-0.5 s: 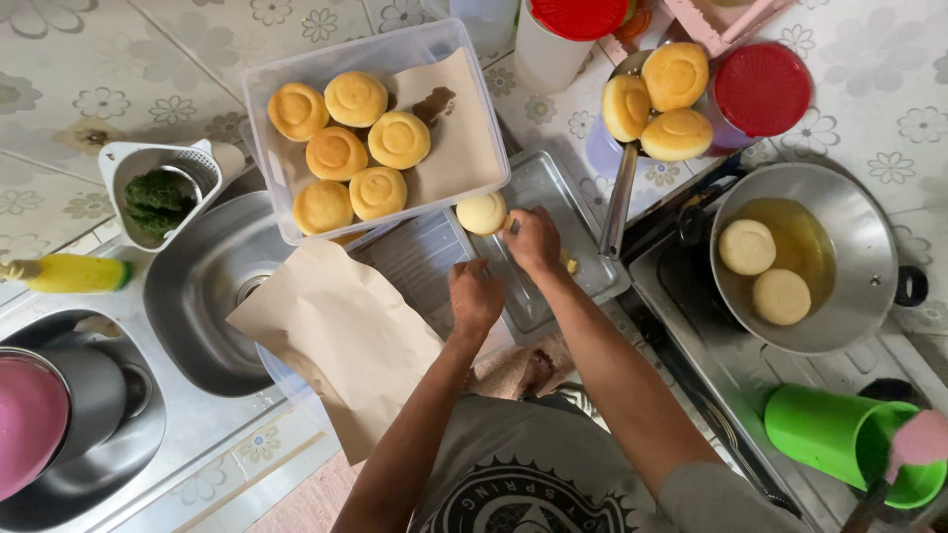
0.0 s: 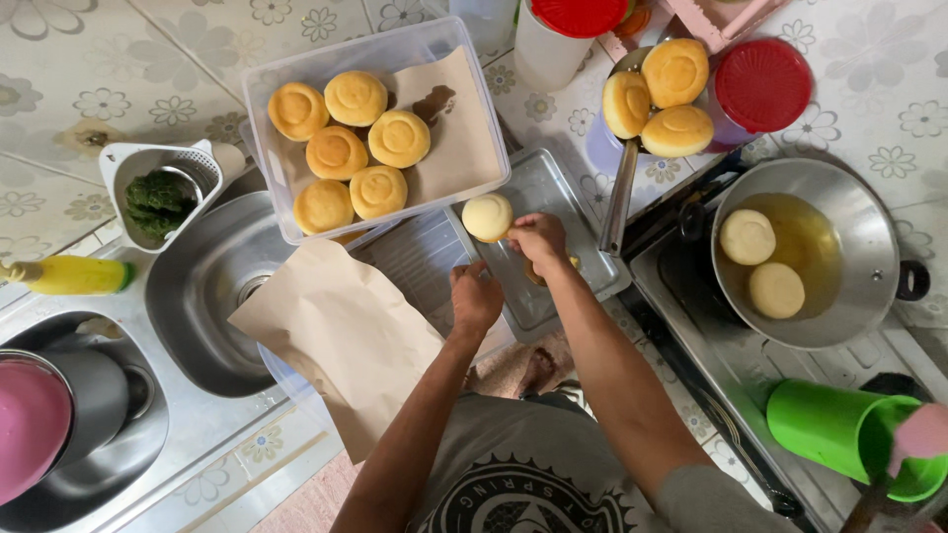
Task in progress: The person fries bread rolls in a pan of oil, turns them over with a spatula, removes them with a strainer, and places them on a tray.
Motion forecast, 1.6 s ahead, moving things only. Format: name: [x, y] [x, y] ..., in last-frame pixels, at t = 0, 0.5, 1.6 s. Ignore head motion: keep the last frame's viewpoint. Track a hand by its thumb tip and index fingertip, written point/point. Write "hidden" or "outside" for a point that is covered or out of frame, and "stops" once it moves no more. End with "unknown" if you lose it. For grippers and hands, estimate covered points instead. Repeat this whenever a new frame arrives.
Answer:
pale raw dough roll on a paper liner: [487, 216] [525, 243] [839, 270]
left hand: [494, 281]/[486, 264] [484, 270]/[484, 257] [817, 246]/[809, 245]
right hand: [509, 233]/[515, 224] [545, 258]/[551, 249] [854, 305]/[854, 304]

